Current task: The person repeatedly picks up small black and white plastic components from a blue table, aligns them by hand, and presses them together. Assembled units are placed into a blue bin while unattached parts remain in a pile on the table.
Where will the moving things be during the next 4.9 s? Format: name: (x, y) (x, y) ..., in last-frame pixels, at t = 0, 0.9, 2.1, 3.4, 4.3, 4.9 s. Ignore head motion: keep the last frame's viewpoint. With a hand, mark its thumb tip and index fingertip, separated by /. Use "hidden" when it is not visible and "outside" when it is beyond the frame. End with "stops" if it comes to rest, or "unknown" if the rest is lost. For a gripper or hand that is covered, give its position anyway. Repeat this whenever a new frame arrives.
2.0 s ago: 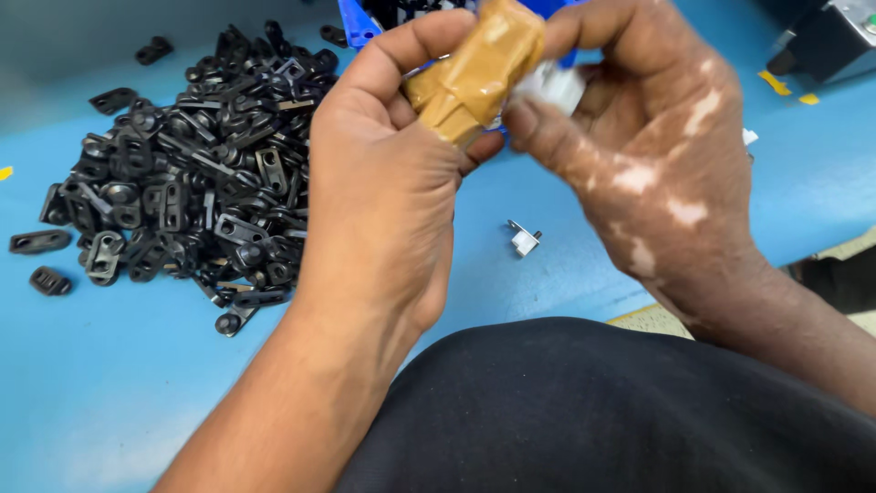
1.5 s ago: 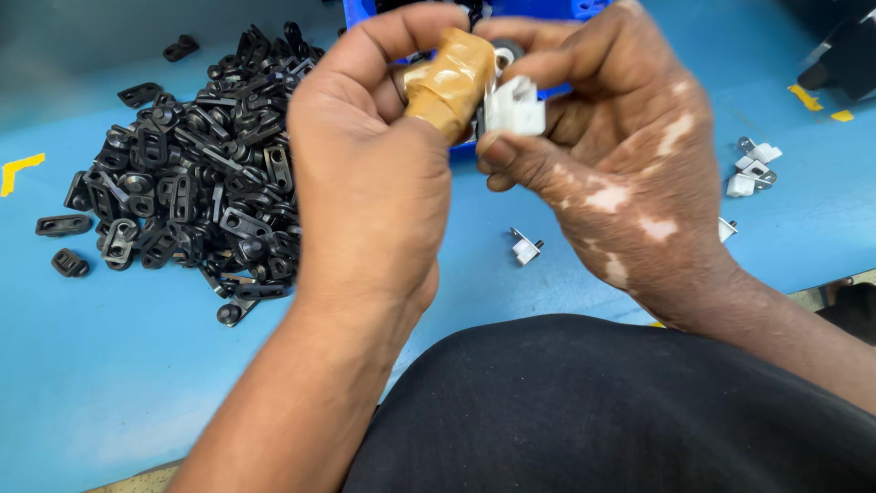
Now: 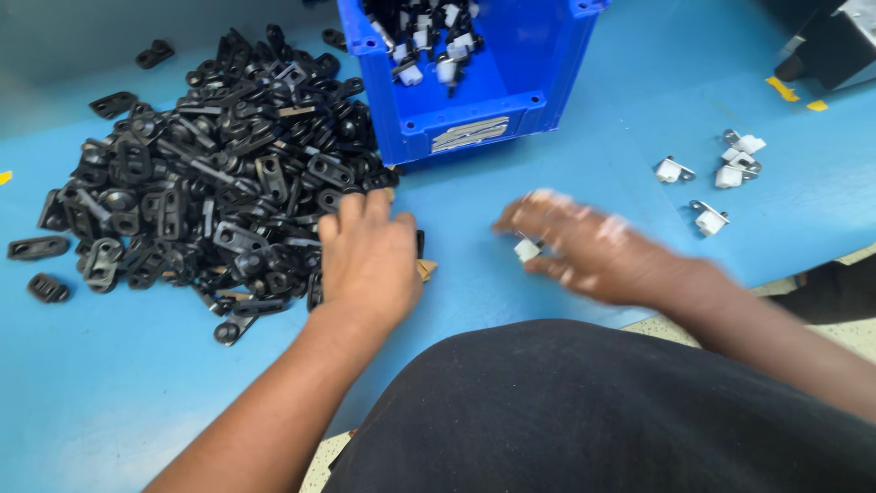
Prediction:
white plastic clip with metal tab: (527, 248) (495, 251) (514, 151) (557, 119) (558, 114) (573, 88)
black oval plastic base: (419, 244) (445, 264) (475, 153) (535, 159) (520, 180) (515, 139)
left hand: (414, 255)/(408, 234) (431, 238)/(447, 240) (446, 135)/(485, 145) (517, 164)/(522, 102) (511, 139)/(510, 101) (480, 98)/(481, 82)
right hand: (512, 261)/(492, 221) (494, 271)/(488, 247) (531, 157)/(512, 117) (545, 172)/(574, 79) (532, 156)/(556, 86) (537, 121)/(559, 71)

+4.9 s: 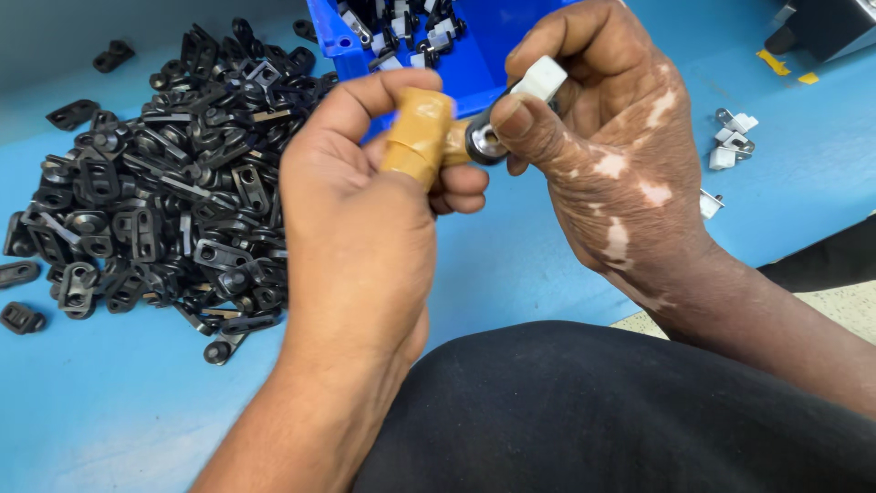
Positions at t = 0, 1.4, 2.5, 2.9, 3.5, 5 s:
white plastic clip with metal tab: (538, 85) (555, 72) (504, 121) (516, 118) hidden hidden
black oval plastic base: (485, 140) (478, 96) (497, 72) (512, 84) hidden hidden
left hand: (446, 99)/(447, 82) (445, 97)/(421, 55) (454, 95)/(450, 38) (459, 115)/(480, 26) (386, 232)/(399, 218) (442, 225)/(455, 203)
right hand: (503, 121)/(525, 67) (500, 73)/(505, 77) (487, 154)/(539, 95) (499, 185)/(568, 105) (551, 46)/outside (486, 191)/(474, 178)

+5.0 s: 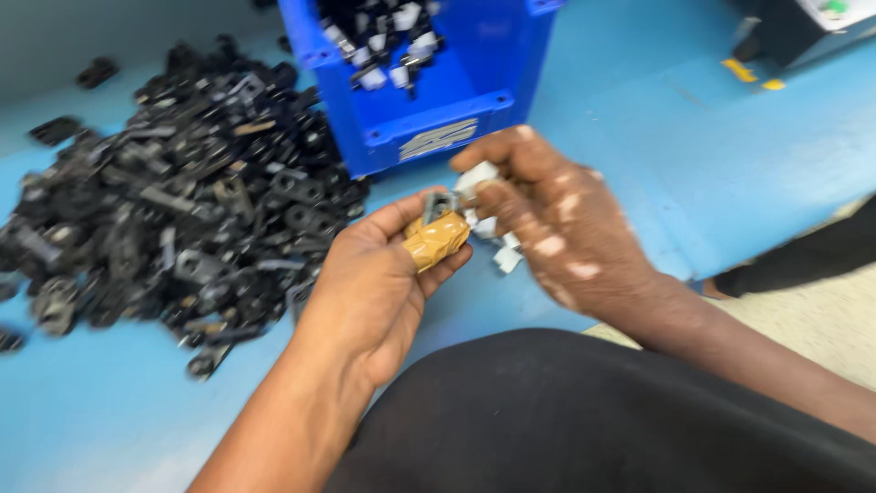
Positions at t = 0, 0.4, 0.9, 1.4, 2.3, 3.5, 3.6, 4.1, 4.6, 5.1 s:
white plastic clip with metal tab: (476, 181) (504, 143) (496, 143) (505, 144) (487, 107) (566, 93) (561, 80) (501, 147) (515, 176) (510, 250)
black oval plastic base: (439, 207) (423, 174) (456, 162) (462, 157) (470, 175) (489, 116) (494, 85) (472, 101) (514, 130) (488, 249)
left hand: (441, 222)/(453, 200) (436, 212)/(435, 135) (425, 150)/(463, 152) (431, 158)/(466, 163) (435, 150)/(443, 117) (453, 111)/(455, 78) (459, 114)/(451, 66) (486, 58)/outside (480, 201)/(465, 122) (380, 256)/(389, 196)
right hand: (485, 187)/(472, 175) (496, 169)/(486, 130) (505, 166)/(508, 126) (524, 167)/(515, 116) (479, 154)/(502, 67) (514, 125)/(521, 81) (509, 120)/(518, 70) (487, 190)/(519, 122) (473, 234)/(534, 138) (485, 273)/(474, 205)

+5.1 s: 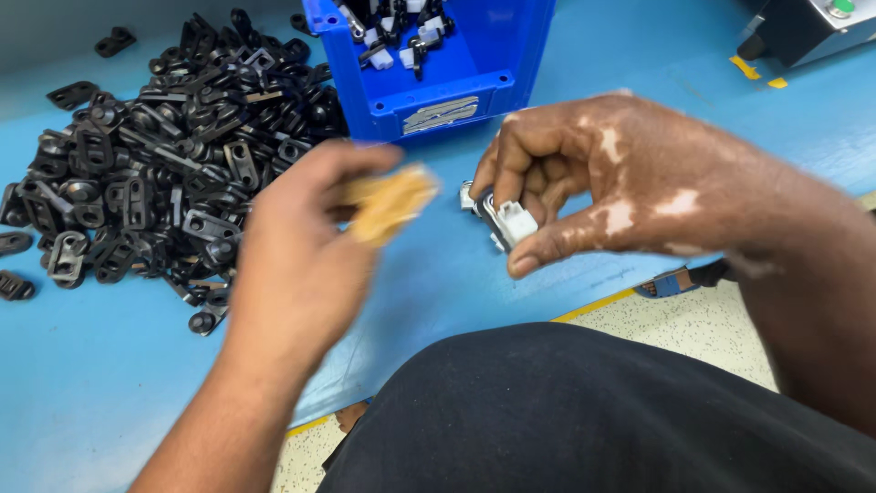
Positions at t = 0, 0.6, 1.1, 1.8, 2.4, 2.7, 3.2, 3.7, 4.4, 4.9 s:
white plastic clip with metal tab: (468, 196) (465, 195) (440, 185) (484, 264) (471, 125) (465, 120) (441, 92) (454, 107) (471, 104) (522, 48)
black oval plastic base: hidden (307, 284) (355, 261) (399, 218) (459, 159) (428, 139) (448, 142) (431, 175) (422, 165) (443, 56)
left hand: (383, 219)/(396, 158) (308, 298)/(311, 265) (348, 301)/(350, 251) (397, 365)/(414, 364) (407, 163)/(442, 162) (394, 146)/(441, 146) (415, 157)/(405, 84) (416, 127)/(412, 70) (402, 110)/(367, 14) (405, 131)/(369, 65)
right hand: (488, 243)/(481, 174) (464, 214)/(466, 192) (461, 174)/(443, 154) (483, 274)/(481, 278) (476, 150)/(476, 107) (496, 149)/(479, 98) (453, 102)/(453, 73) (454, 162)/(485, 72) (436, 137)/(465, 76) (479, 94)/(485, 75)

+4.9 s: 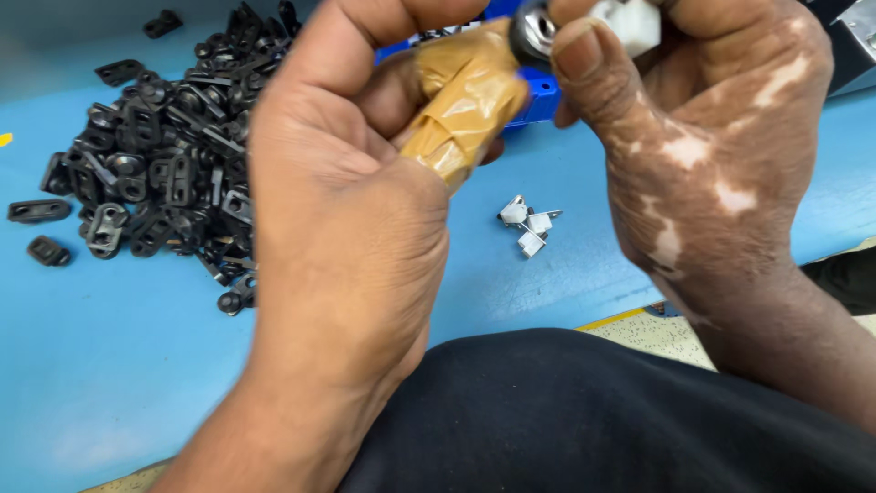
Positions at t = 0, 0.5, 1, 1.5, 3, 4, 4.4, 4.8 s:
white plastic clip with metal tab: (627, 25) (532, 97) (532, 120) hidden hidden hidden hidden hidden
black oval plastic base: (534, 32) (520, 42) (533, 69) hidden hidden hidden hidden hidden
white plastic clip with metal tab: (513, 212) (513, 212) (513, 212) (513, 212) (466, 143) (515, 51) (468, 102) (551, 42)
black oval plastic base: hidden hidden hidden (397, 233) (437, 166) (463, 67) (436, 170) (491, 64)
left hand: (486, 108)/(458, 36) (490, 66)/outside (462, 149)/(455, 53) (398, 255)/(380, 237) (411, 153)/(414, 129) (523, 82)/outside (417, 111)/(419, 54) (404, 98)/(389, 41)
right hand: (565, 74)/(569, 56) (505, 125)/(546, 49) (495, 185)/(555, 91) (553, 159)/(542, 81) (474, 180)/(467, 121) (524, 92)/(523, 47) (464, 152)/(478, 68) (545, 82)/outside

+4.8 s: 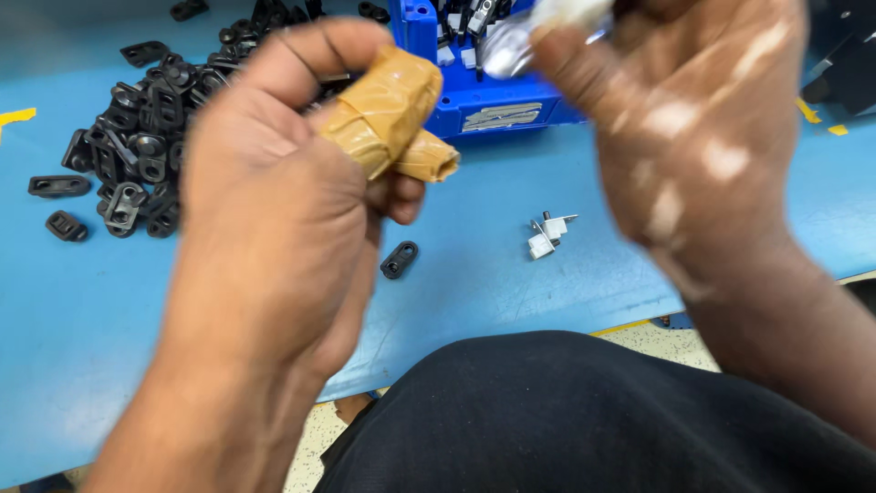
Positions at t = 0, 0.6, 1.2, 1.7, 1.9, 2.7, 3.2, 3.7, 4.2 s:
white plastic clip with metal tab: (568, 14) (561, 16) outside (438, 63) (445, 49) (644, 63) hidden hidden hidden
black oval plastic base: (506, 48) (523, 106) (524, 7) (415, 17) (372, 20) (624, 13) hidden hidden hidden
white plastic clip with metal tab: (554, 227) (554, 227) (554, 227) (554, 227) (554, 227) (554, 227) (554, 227) (620, 112) hidden
black oval plastic base: hidden hidden hidden hidden hidden hidden (423, 246) (505, 226) (496, 162)
left hand: (418, 80)/(404, 22) (485, 119)/(486, 37) (466, 48)/outside (361, 58)/outside (326, 139)/outside (537, 114)/(548, 5) (424, 270)/(409, 243) (490, 234)/(520, 195) (459, 142)/(492, 152)
right hand: (560, 63)/outside (544, 59)/(562, 15) (567, 23)/(571, 13) (397, 86)/(419, 29) (397, 73)/(433, 9) (605, 93)/(668, 15) (602, 187)/(604, 151) (580, 149)/(563, 131) (549, 154)/(540, 107)

